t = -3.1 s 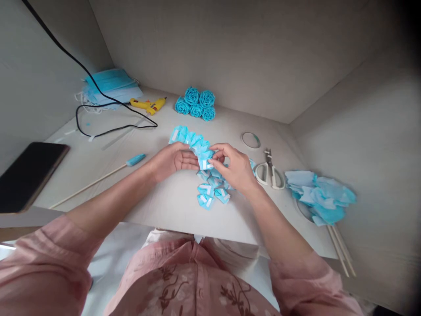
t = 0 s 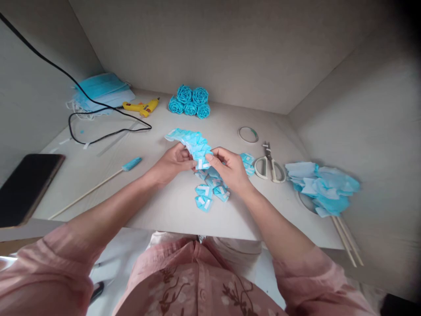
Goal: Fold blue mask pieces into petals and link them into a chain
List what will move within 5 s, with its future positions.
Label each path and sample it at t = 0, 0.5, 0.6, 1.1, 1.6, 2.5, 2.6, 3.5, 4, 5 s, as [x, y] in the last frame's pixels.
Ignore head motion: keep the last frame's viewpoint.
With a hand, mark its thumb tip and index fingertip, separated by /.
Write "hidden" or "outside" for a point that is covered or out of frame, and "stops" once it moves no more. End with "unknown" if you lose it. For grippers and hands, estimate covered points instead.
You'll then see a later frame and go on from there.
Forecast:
chain of blue mask petals: [193, 142] [191, 142] [191, 142] [189, 137] [194, 143] [197, 140] [196, 139] [193, 137] [194, 139] [214, 149]
left hand: [205, 164]/[199, 152] [206, 165]/[200, 153] [205, 166]/[200, 152] [199, 155]/[194, 142] [203, 162]/[200, 151] [198, 158]/[197, 143] [199, 158]/[198, 143] [198, 154]/[196, 139] [199, 156]/[195, 142] [208, 152]/[207, 155]
right hand: [208, 154]/[209, 163] [205, 159]/[202, 144] [203, 161]/[203, 141] [212, 152]/[207, 139] [204, 160]/[208, 165] [206, 159]/[207, 166] [208, 157]/[202, 156] [209, 155]/[203, 147] [205, 158]/[206, 161] [212, 157]/[211, 160]

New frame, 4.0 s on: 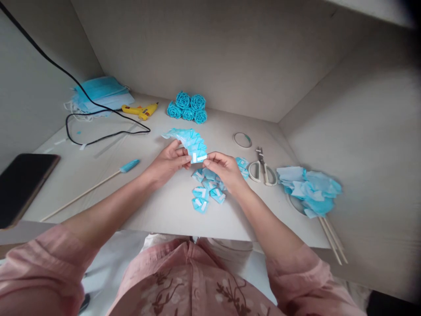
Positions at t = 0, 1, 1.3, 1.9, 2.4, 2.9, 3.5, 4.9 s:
chain of blue mask petals: [192, 142] [210, 153] [207, 154] [205, 153] [205, 154] [210, 149] [209, 152] [219, 144]
white tape backing strip: [201, 158] hidden hidden hidden [199, 152] [113, 99] hidden hidden
left hand: [196, 158]/[193, 146] [204, 155]/[204, 158] [200, 157]/[200, 163] [198, 155]/[199, 160] [197, 150]/[196, 155] [117, 99]/[115, 108] [64, 123]/[67, 118] [208, 144]/[207, 159]
right hand: [202, 161]/[203, 164] [209, 160]/[207, 163] [208, 163]/[205, 167] [205, 162]/[201, 163] [210, 159]/[207, 165] [216, 153]/[213, 158] [216, 152]/[212, 156] [219, 149]/[215, 157]

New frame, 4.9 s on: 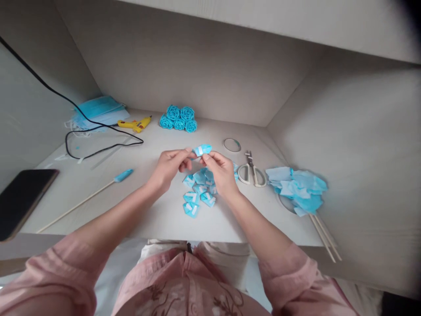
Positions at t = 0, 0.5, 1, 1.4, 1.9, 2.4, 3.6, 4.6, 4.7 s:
chain of blue mask petals: [203, 150] [201, 155] [200, 157] [199, 158] [198, 159] [198, 159] [196, 158] [190, 149] [190, 150]
left hand: [193, 150]/[193, 164] [195, 157]/[194, 160] [190, 159]/[194, 163] [191, 159]/[193, 163] [191, 160]/[191, 164] [188, 161]/[190, 166] [185, 155]/[188, 163] [194, 159]/[181, 166] [196, 162]/[182, 168]
right hand: [203, 154]/[201, 161] [198, 160]/[196, 166] [198, 163]/[199, 169] [197, 163]/[199, 170] [196, 164]/[199, 170] [196, 165]/[197, 171] [197, 164]/[198, 170] [191, 165]/[192, 168] [190, 166]/[193, 169]

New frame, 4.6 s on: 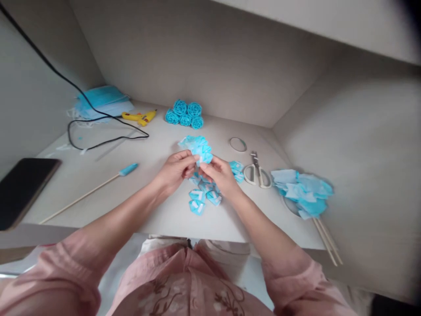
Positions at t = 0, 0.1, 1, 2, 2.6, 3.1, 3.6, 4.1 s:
chain of blue mask petals: [199, 147] [198, 148] [204, 156] [204, 154] [207, 156] [206, 157] [207, 153] [199, 150]
left hand: [202, 157]/[188, 164] [204, 160]/[189, 166] [197, 156]/[191, 166] [195, 154]/[194, 158] [198, 161]/[201, 163] [197, 159]/[200, 163] [196, 149]/[204, 171] [200, 156]/[187, 163]
right hand: [199, 164]/[198, 166] [197, 164]/[199, 168] [205, 160]/[210, 166] [203, 160]/[206, 167] [203, 162]/[207, 168] [204, 162]/[207, 168] [206, 159]/[208, 166] [199, 163]/[201, 170]

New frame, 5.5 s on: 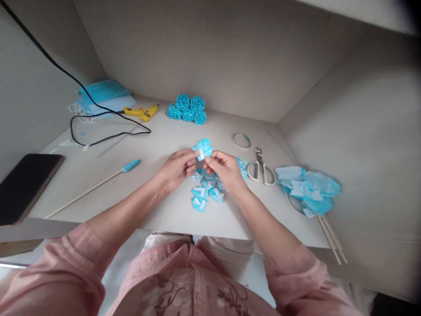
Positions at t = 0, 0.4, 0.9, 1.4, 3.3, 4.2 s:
chain of blue mask petals: [203, 147] [209, 149] [207, 151] [210, 151] [175, 153] [179, 149]
left hand: [202, 151]/[190, 158] [201, 153]/[201, 157] [203, 158]/[206, 162] [198, 156]/[201, 161] unknown
right hand: [202, 157]/[207, 166] [206, 154]/[209, 162] [207, 159]/[211, 165] [207, 159]/[212, 165] [216, 155]/[210, 151] [195, 145]/[193, 147]

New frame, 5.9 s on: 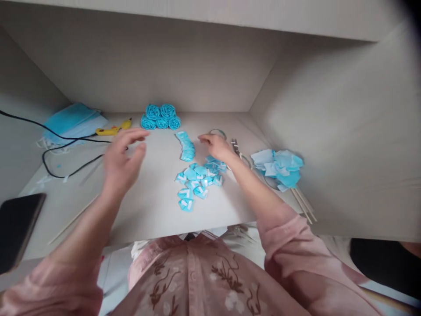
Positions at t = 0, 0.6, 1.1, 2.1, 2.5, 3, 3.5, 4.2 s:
folded blue mask petal: hidden hidden [205, 166] [183, 157] [188, 161] [185, 159] [186, 163] [182, 161]
right hand: [205, 140]/[197, 138] [202, 162]/[195, 157] [205, 166]/[202, 166] [187, 163]/[182, 162] [189, 159]/[185, 150] [188, 162]/[184, 153] [188, 164]/[184, 154] [191, 158]/[186, 155]

